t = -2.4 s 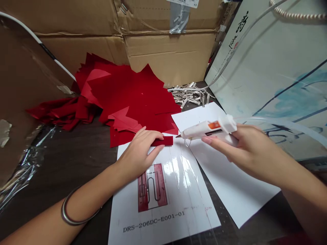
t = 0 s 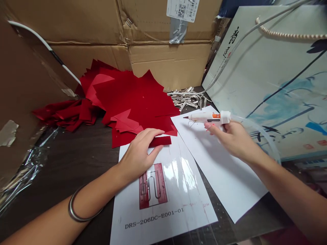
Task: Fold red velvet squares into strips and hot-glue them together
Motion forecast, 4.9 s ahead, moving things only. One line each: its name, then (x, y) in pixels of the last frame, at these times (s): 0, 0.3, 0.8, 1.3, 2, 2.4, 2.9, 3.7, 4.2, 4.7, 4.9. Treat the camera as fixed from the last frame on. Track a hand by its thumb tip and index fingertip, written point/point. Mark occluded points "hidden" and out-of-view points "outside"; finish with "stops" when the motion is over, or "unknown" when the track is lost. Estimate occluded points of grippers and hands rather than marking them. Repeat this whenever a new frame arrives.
folded red velvet strip: (159, 141) (159, 140) (159, 147) (167, 156) (167, 157) (172, 152) (172, 155) (170, 166) (171, 169) stops
left hand: (161, 145)/(165, 134) (161, 144)/(164, 134) (163, 153)/(161, 137) (168, 163)/(172, 150) (168, 159)/(173, 156) (168, 154)/(173, 154) (169, 156)/(174, 155) (166, 152)/(170, 154) (167, 154)/(169, 160) (172, 158)/(171, 162) (170, 158)/(171, 164)
right hand: (206, 125)/(209, 135) (204, 128)/(205, 126) (174, 162)/(174, 144) (181, 158)/(174, 155) (178, 158)/(172, 154) (177, 153)/(173, 153) (176, 156)/(171, 153) (173, 153)/(172, 154) (172, 155)/(172, 154) (173, 158)/(174, 160) (173, 158)/(173, 161)

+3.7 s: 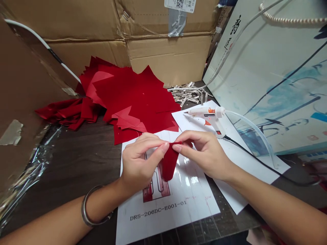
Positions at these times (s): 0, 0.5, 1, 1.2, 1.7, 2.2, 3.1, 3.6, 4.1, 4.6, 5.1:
folded red velvet strip: (171, 160) (172, 163) (172, 164) (172, 166) (176, 158) (175, 156) (174, 162) (171, 158) (174, 163) (174, 171) (163, 164)
left hand: (166, 146)/(171, 148) (168, 148)/(170, 155) (173, 152)/(172, 156) (171, 152)/(172, 158) (173, 156)/(177, 154) (174, 156)/(179, 158) (176, 161)/(182, 162) (176, 158)/(180, 156) (180, 166)/(187, 161) (179, 163)/(189, 142) (156, 139)/(178, 129)
right hand: (173, 147)/(173, 148) (173, 149)/(173, 149) (174, 152)/(175, 154) (174, 152)/(174, 155) (179, 153)/(180, 157) (181, 158)/(178, 155) (178, 156)/(172, 160) (177, 154)/(171, 159) (180, 154)/(170, 160) (171, 164)/(165, 167) (166, 167)/(172, 177)

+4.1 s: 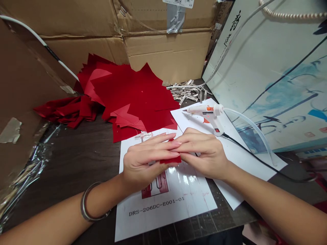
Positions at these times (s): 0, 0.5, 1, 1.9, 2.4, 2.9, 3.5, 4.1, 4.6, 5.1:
folded red velvet strip: (171, 160) (171, 167) (161, 161) (169, 146) (167, 144) (168, 146) (164, 144) (174, 158) (173, 151) (175, 150)
left hand: (177, 163)/(184, 158) (176, 160)/(187, 139) (153, 137)/(175, 127) (147, 136)/(166, 119) (145, 131)/(162, 117) (151, 133)/(163, 117) (162, 137)/(175, 132) (176, 162)/(183, 149) (167, 151)/(177, 153) (172, 156)/(174, 153)
right hand: (177, 151)/(167, 157) (168, 161)/(163, 164) (164, 164)/(170, 174) (173, 141)/(170, 152) (173, 149)/(172, 159) (174, 153)/(176, 163) (171, 159)/(167, 159) (176, 152)/(165, 157) (178, 159)/(176, 158) (181, 155)/(178, 155)

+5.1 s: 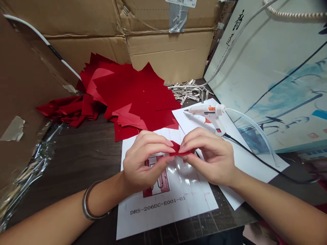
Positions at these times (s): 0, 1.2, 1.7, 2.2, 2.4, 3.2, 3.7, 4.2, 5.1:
folded red velvet strip: (177, 150) (172, 150) (171, 150) (43, 72) (69, 87) hidden hidden hidden hidden
red velvet square: hidden hidden hidden hidden hidden (158, 117) (160, 109) (178, 129) (174, 134)
left hand: (174, 155)/(176, 152) (172, 151)/(171, 159) (171, 150)/(168, 159) (47, 75)/(38, 77) (76, 89)/(59, 87) (160, 109)/(161, 103) (146, 97)/(146, 103) (158, 132)/(156, 136) (166, 132)/(167, 121)
right hand: (183, 155)/(180, 154) (176, 135)/(178, 142) (177, 135)/(180, 140) (173, 130)/(173, 137) (173, 131)/(173, 137) (171, 134)/(174, 140) (177, 127)/(173, 128) (195, 120)/(184, 126) (183, 130)/(190, 124)

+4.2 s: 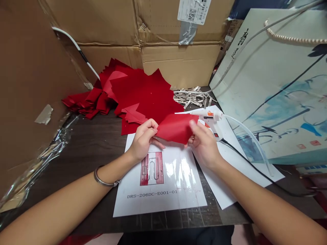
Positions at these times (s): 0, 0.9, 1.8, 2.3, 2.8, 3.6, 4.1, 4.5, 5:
red velvet square: (176, 129) (173, 133) (175, 128) (175, 128) (173, 128) (174, 142) (177, 144) stops
left hand: (159, 129)/(157, 133) (166, 130)/(168, 121) (168, 128)/(162, 112) (167, 126)/(163, 116) (168, 126)/(168, 127) (170, 141)/(169, 141) (171, 146)/(175, 139) (174, 150)/(176, 136) (173, 154)/(179, 138)
right hand: (192, 122)/(183, 126) (181, 130)/(189, 126) (183, 129)/(180, 123) (182, 128)/(180, 121) (179, 129)/(181, 124) (175, 154)/(173, 156) (186, 148)/(178, 140) stops

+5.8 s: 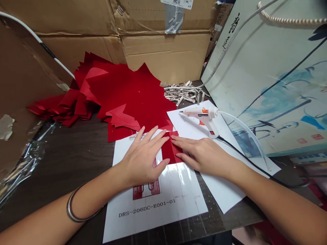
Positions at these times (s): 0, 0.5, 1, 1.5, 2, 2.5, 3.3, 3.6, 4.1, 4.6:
left hand: (167, 160)/(169, 139) (168, 160)/(169, 139) (167, 160)/(169, 139) (167, 160)/(168, 139) (167, 161)/(167, 138) (166, 161)/(167, 142) (169, 159)/(168, 143) (168, 153)/(168, 145) stops
right hand: (181, 153)/(171, 142) (182, 148)/(179, 142) (181, 152)/(174, 143) (181, 152)/(175, 141) (193, 139)/(183, 136) (189, 142)/(182, 138) (180, 156)/(170, 151) (178, 157)/(170, 152) (180, 154)/(172, 145) (185, 152)/(172, 149)

